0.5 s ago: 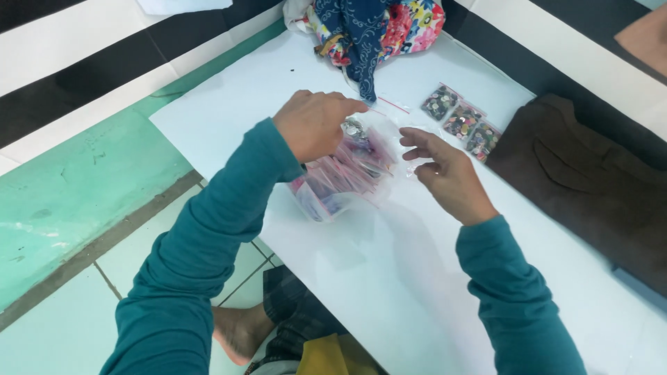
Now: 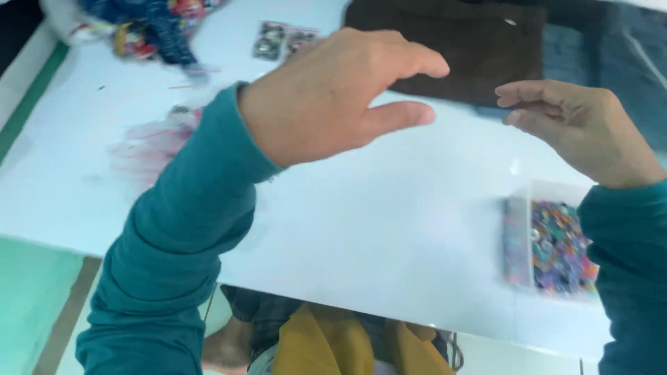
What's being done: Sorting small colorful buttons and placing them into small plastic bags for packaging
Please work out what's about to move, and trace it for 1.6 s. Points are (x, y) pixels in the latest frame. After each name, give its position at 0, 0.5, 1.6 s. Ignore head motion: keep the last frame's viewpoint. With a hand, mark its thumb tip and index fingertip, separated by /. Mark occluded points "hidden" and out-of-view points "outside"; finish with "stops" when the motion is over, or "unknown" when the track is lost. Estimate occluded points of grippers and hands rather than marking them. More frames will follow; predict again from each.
left hand: (427, 111)/(441, 62) (531, 245)/(528, 230) (510, 198)/(511, 195)
right hand: (512, 119)/(504, 92) (576, 276)/(589, 224) (532, 192)/(527, 176)

